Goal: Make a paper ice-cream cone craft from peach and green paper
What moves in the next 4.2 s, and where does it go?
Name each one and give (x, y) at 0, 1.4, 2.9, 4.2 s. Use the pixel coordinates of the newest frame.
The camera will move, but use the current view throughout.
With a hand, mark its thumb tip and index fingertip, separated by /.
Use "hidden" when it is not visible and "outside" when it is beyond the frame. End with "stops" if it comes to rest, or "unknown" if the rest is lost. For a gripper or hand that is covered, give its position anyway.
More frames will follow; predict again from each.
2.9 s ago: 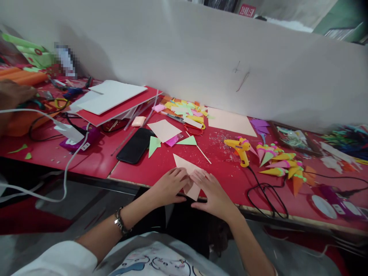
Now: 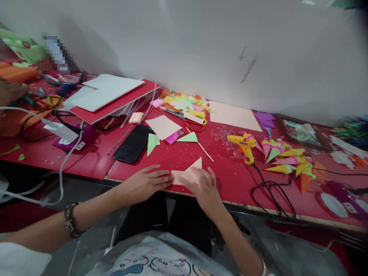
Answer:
left hand: (160, 189)/(175, 183) (161, 192)/(174, 186) (188, 173)/(190, 165) (189, 179)/(194, 168)
right hand: (194, 186)/(183, 177) (193, 184)/(186, 169) (198, 166)/(195, 166) (215, 183)/(208, 183)

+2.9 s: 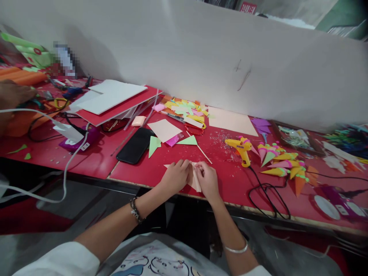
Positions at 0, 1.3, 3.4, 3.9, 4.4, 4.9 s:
peach folded paper sheet: (187, 172) (185, 170) (184, 173) (178, 171) (181, 165) (182, 161)
narrow peach paper strip: hidden (209, 182) (189, 119) (191, 117) (192, 114) (194, 111)
left hand: (188, 174)/(190, 167) (188, 180)/(193, 170) (190, 119)/(190, 115) unknown
right hand: (198, 167)/(194, 167) (213, 185)/(207, 184) (201, 177)/(198, 172) (176, 182)/(184, 159) (188, 174)/(185, 161) (191, 166)/(188, 165)

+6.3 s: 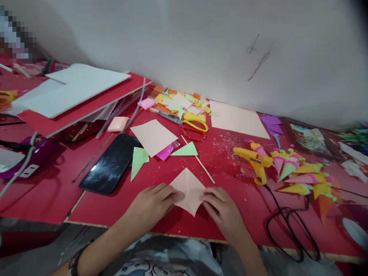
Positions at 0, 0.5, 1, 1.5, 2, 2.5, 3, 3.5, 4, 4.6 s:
peach folded paper sheet: (187, 191) (186, 184) (187, 183) (186, 182) (187, 181) (186, 182) (188, 180) (187, 183) (188, 183) (190, 172)
left hand: (172, 200)/(181, 196) (173, 190)/(170, 192) (172, 185)/(168, 191) (171, 182)/(165, 189) (171, 184)/(163, 186) (166, 191)/(184, 178) (161, 191)/(186, 175) (163, 191)/(185, 174) (162, 191)/(186, 175) (185, 184)/(193, 175)
right hand: (206, 201)/(199, 200) (200, 188)/(200, 194) (199, 183)/(202, 190) (200, 182)/(202, 188) (200, 182)/(201, 188) (200, 182)/(201, 188) (177, 205)/(166, 193) (203, 209)/(194, 195) (219, 197)/(214, 195) (202, 182)/(199, 183)

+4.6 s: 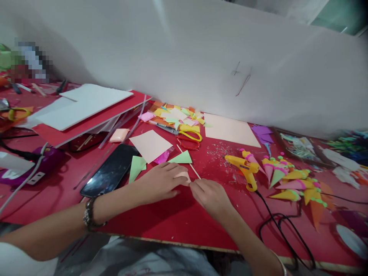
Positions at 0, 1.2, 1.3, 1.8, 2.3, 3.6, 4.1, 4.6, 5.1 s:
peach folded paper sheet: (183, 179) (183, 181) (184, 186) (180, 168) (193, 168) (178, 169) (177, 187) (186, 192) (185, 195)
left hand: (178, 190)/(186, 181) (176, 172)/(170, 179) (179, 174)/(170, 182) (164, 166)/(155, 184) (186, 187)/(188, 163) (166, 164)/(178, 166) (172, 169)/(172, 169) (179, 177)/(180, 180) (176, 183)/(165, 195)
right hand: (195, 188)/(192, 190) (194, 174)/(192, 175) (189, 175)/(189, 180) (210, 169)/(205, 170) (191, 171)/(189, 164) (199, 180)/(183, 173) (199, 195)/(185, 186) (188, 179)/(189, 184) (197, 183)/(195, 190)

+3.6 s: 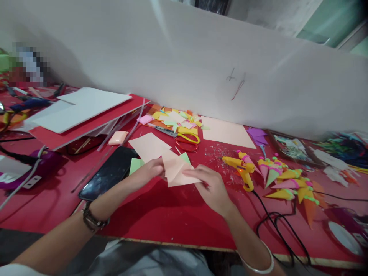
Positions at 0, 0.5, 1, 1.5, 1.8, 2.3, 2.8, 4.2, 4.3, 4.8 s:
peach folded paper sheet: (177, 170) (177, 187) (185, 192) (185, 195) (176, 191) (176, 197) (182, 192) (184, 172) (184, 171) (181, 168)
left hand: (166, 165)/(177, 167) (172, 170)/(172, 170) (178, 178)/(179, 181) (176, 183)/(165, 195) (163, 182)/(151, 192) (173, 182)/(170, 186) (156, 170)/(157, 169) (184, 192)/(180, 159) (186, 190)/(179, 153) (173, 162)/(175, 162)
right hand: (198, 180)/(183, 173) (198, 195)/(184, 186) (188, 179)/(188, 185) (196, 184)/(194, 190) (217, 176)/(214, 183) (181, 185)/(183, 193) (196, 183)/(196, 191) (186, 179)/(185, 182) (184, 179)/(188, 186) (193, 171)/(196, 171)

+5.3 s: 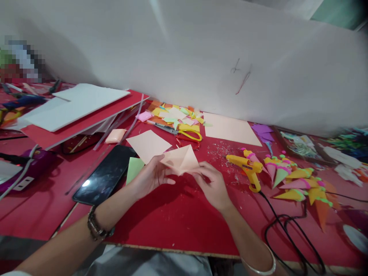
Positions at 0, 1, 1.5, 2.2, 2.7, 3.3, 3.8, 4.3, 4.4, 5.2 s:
peach folded paper sheet: (181, 161) (184, 166) (187, 174) (188, 175) (184, 175) (183, 179) (184, 179) (181, 175) (180, 175) (175, 181)
left hand: (169, 158)/(177, 159) (184, 174)/(182, 181) (183, 177)/(186, 177) (184, 178)/(184, 172) (185, 179)/(185, 182) (183, 177)/(183, 183) (183, 175)/(180, 185) (182, 173)/(178, 181) (181, 171)/(178, 179) (182, 181)/(176, 190)
right hand: (194, 174)/(188, 175) (189, 173)/(188, 177) (183, 183)/(183, 183) (181, 187)/(177, 182) (184, 179)/(180, 189) (186, 177)/(182, 187) (180, 184)/(179, 193) (179, 186)/(181, 196) (179, 185)/(179, 192) (185, 184)/(190, 193)

